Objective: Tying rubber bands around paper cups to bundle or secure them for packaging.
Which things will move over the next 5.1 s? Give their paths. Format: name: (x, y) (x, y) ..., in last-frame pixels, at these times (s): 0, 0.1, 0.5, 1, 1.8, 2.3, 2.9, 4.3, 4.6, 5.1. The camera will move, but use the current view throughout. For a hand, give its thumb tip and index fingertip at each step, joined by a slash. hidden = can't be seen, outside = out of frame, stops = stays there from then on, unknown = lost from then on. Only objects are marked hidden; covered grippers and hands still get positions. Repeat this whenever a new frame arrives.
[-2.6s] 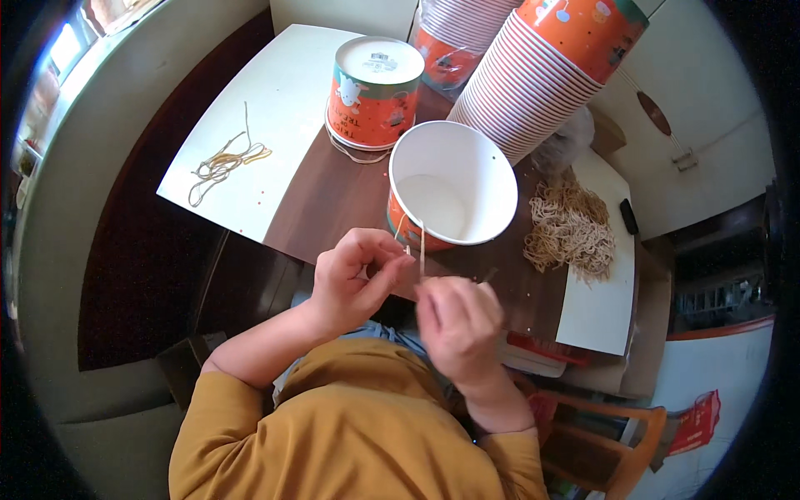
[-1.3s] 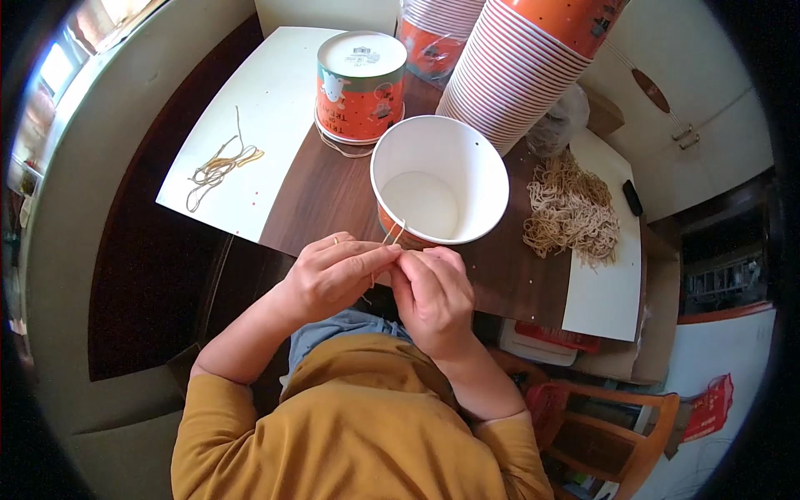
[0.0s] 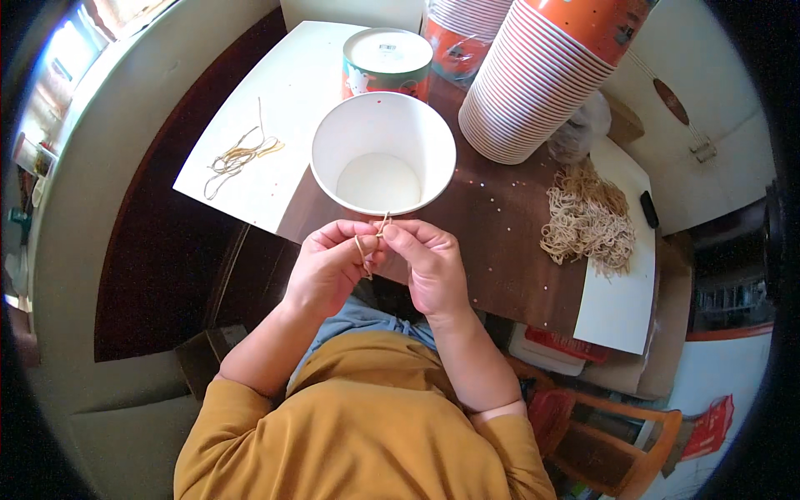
orange paper bucket: (382, 155) (383, 154) (383, 156) (384, 156) (367, 164) (362, 163) (353, 173) (431, 205) stops
beige string: (371, 240) (370, 236) (376, 233) (383, 231) (387, 234) (373, 251) (353, 279) (482, 159) (455, 189) (386, 192)
left hand: (364, 235)/(367, 229) (364, 234)/(366, 227) (365, 240)/(362, 232) (372, 249)/(376, 232) (356, 249)/(357, 241) (362, 278)/(369, 257) (335, 304)/(334, 298) (401, 186)/(393, 202) (351, 216)/(349, 229) (364, 198)/(370, 200)
right hand: (393, 229)/(377, 229) (397, 225)/(379, 225) (399, 228)/(384, 228) (395, 233)/(379, 237) (427, 209)/(412, 217) (391, 259)/(388, 232) (367, 274)/(358, 261) (555, 153)/(543, 173) (538, 168)/(544, 165) (396, 195)/(388, 190)

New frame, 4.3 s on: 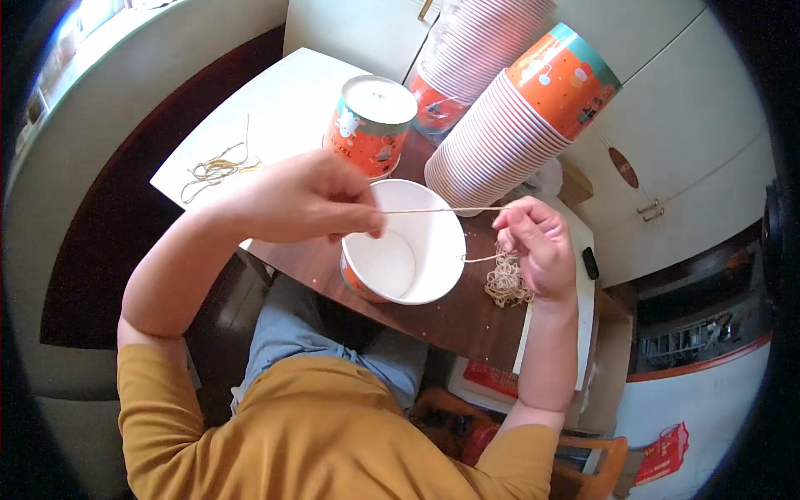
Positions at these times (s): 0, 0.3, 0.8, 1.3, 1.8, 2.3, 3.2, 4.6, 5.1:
orange paper bucket: (401, 242) (401, 242) (401, 242) (401, 242) (399, 244) (397, 226) (399, 241) (339, 197) (363, 200)
beige string: (450, 210) (421, 232) (364, 227) (355, 226) (344, 230) (361, 267) (344, 255) (322, 245) (340, 218)
left hand: (386, 224)/(373, 236) (336, 243)/(329, 254) (346, 229)/(348, 232) (333, 229)/(336, 217) (332, 235)/(325, 233) (335, 246)/(343, 253) (336, 266)/(337, 264) stops
right hand: (509, 210)/(496, 225) (492, 220)/(497, 218) (373, 230)/(364, 226) (362, 222)/(364, 229) (349, 235)/(356, 230) (380, 288)/(385, 278) (357, 271)/(356, 258) (352, 272)/(343, 261) (362, 266)/(348, 258)

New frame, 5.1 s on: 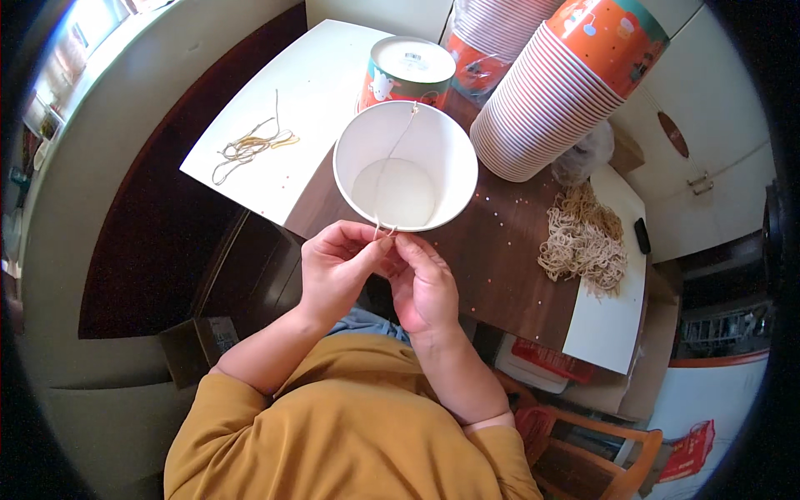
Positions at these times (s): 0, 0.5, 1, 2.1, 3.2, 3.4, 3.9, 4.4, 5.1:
orange paper bucket: (405, 166) (404, 170) (412, 175) (405, 175) (383, 250) (381, 248) (384, 238) (406, 219) (411, 224)
beige string: (381, 187) (394, 185) (402, 190) (381, 221) (410, 247) (406, 246) (418, 258) (433, 268) (448, 201)
left hand: (384, 241)/(379, 236) (382, 246)/(380, 235) (382, 252)/(386, 240) (360, 238)/(360, 236) (403, 303)/(419, 297) (418, 310)/(427, 303) (407, 355)/(399, 353) (391, 356)/(390, 354) (402, 240)/(386, 180)
right hand: (408, 239)/(393, 230) (408, 239)/(394, 235) (401, 243)/(390, 235) (466, 203)/(481, 191) (417, 214)/(419, 184) (402, 200)/(403, 187) (421, 183)/(422, 181) (464, 178)/(474, 157) (481, 197)/(476, 193)

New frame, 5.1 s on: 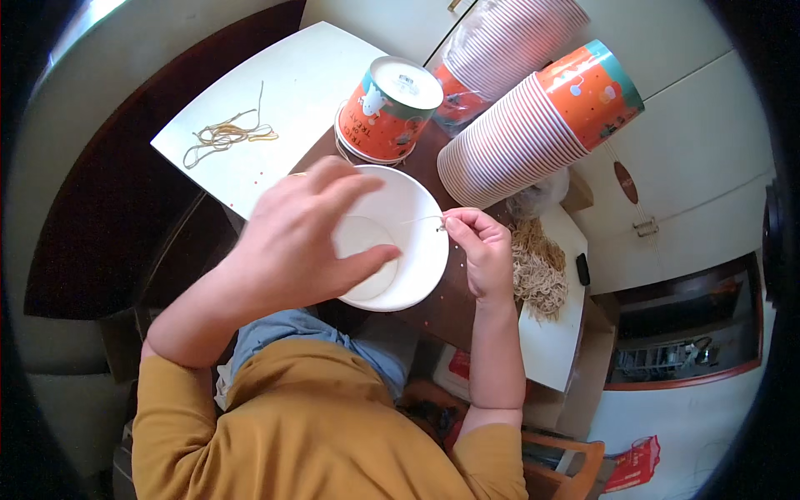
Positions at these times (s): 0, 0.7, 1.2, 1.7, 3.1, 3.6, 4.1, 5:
orange paper bucket: (378, 237) (374, 242) (373, 243) (369, 241) (422, 54) (417, 65) (396, 110) (396, 101)
beige string: (419, 220) (444, 224) (448, 223) (448, 225) (411, 163) (395, 133) (374, 165) hidden
orange paper bucket: (589, 95) (589, 95) (589, 95) (589, 95) (589, 95) (589, 95) (589, 95) (620, 73)
left hand: (387, 251)/(378, 194) (433, 228)/(431, 228) (433, 222)/(433, 219) (447, 216)/(444, 217) (332, 87)/(336, 51) (379, 100)/(364, 41) (359, 149)/(350, 94) (539, 146)/(547, 90)
right hand: (450, 220)/(445, 216) (461, 219)/(454, 218) (468, 217)/(458, 220) (461, 216)/(451, 219) (512, 150)/(512, 113) (437, 104)/(464, 75) (417, 159)/(429, 141) (648, 45)/(656, 57)

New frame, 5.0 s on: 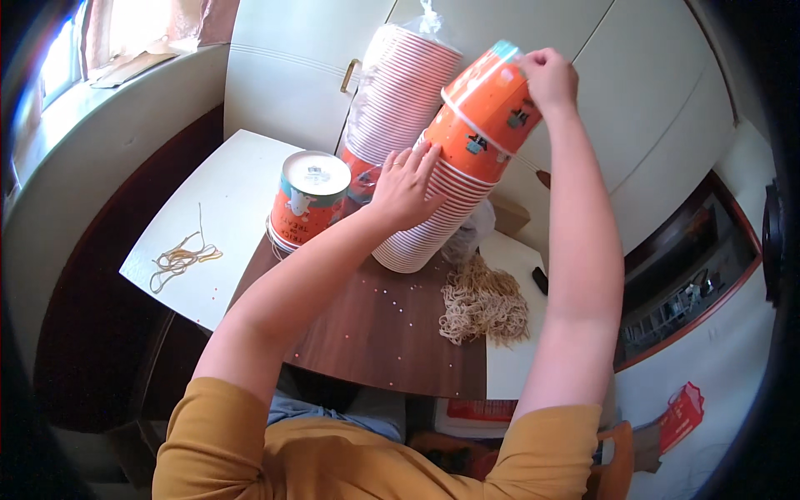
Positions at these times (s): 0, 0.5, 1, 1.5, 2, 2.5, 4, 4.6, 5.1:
orange paper bucket: (495, 97) (494, 220) (362, 323) (358, 316) stops
beige string: hidden hidden hidden hidden (552, 253) (521, 222) (374, 307) (355, 285) (328, 280)
left hand: (443, 198)/(435, 143) (400, 223)/(398, 198) (317, 290)/(331, 277) (309, 290)/(313, 260) (410, 273)/(411, 251) (446, 302)/(448, 254) (370, 308)/(371, 269) (344, 288)/(378, 232) (307, 274)/(314, 267)
right hand: (517, 55)/(529, 61) (561, 240)/(543, 223) (397, 319)/(389, 318) (447, 310)/(447, 306) (580, 199)/(580, 218) (532, 201)/(546, 229) (378, 313)/(375, 280) (360, 288)/(360, 284) (327, 281)/(328, 287)

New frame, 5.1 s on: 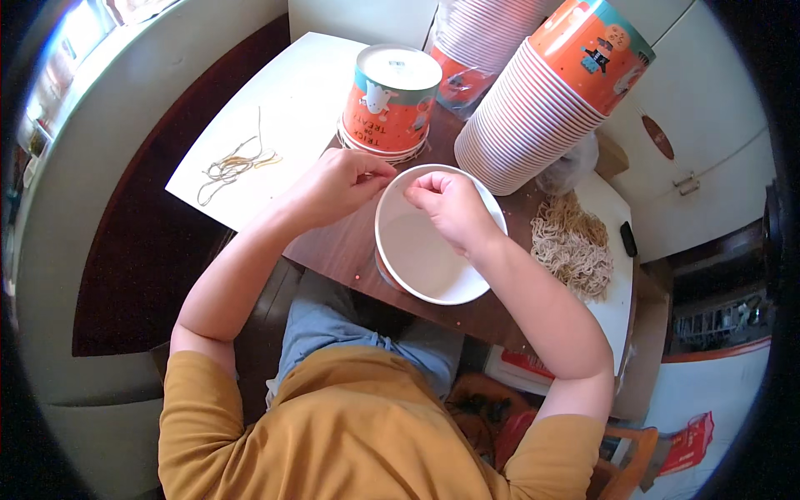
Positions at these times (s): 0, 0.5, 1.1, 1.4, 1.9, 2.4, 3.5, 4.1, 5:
orange paper bucket: (439, 236) (439, 237) (449, 216) (441, 210) (437, 210) (435, 211) (385, 179) (376, 181) (364, 180)
beige string: (405, 191) (396, 186) (425, 232) (416, 243) (404, 255) (388, 281) (381, 260) (375, 256) (368, 253)
left hand: (380, 182)/(389, 175) (384, 190)/(397, 183) (377, 225)/(372, 227) (374, 251)/(380, 250) (391, 273)/(406, 256) (375, 274)/(395, 257) (380, 253)/(375, 248) (373, 254)/(370, 248) (366, 256)/(364, 252)
right hand: (404, 193)/(405, 199) (398, 187)/(398, 197) (422, 281)/(437, 214) (424, 272)/(436, 247) (390, 293)/(394, 283) (412, 266)/(402, 244) (393, 257)/(393, 244) (395, 247)/(383, 243) (379, 254)/(377, 243)

